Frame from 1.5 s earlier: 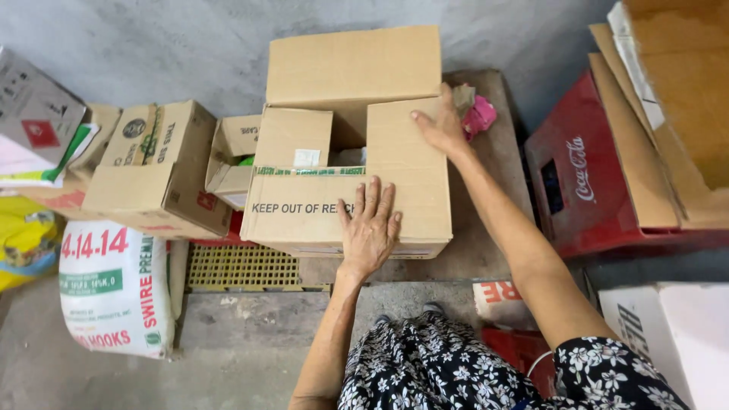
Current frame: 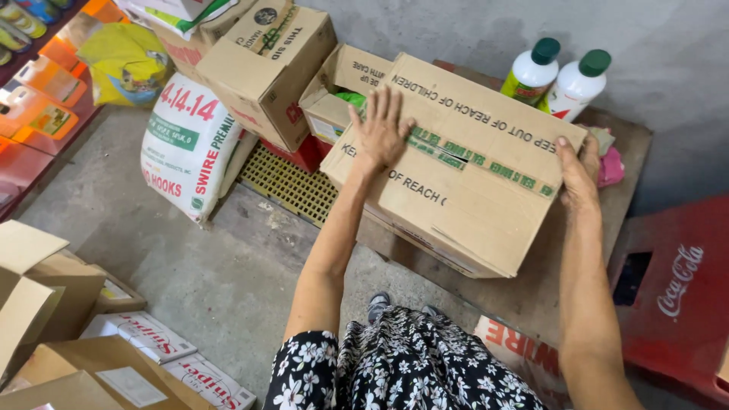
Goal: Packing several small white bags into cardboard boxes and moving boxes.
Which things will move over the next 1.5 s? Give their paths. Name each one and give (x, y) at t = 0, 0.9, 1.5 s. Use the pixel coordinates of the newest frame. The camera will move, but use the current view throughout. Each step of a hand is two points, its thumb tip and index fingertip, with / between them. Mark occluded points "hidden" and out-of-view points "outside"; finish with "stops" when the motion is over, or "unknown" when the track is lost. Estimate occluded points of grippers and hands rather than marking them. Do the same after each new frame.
cardboard box with green tape and "KEEP OUT OF REACH" print: (453, 163) (466, 158) (484, 171)
left hand: (417, 118)/(403, 91) (378, 112)/(381, 92) (375, 163)/(389, 168)
right hand: (560, 138)/(574, 127) (582, 137)/(586, 127) (584, 137)/(588, 128)

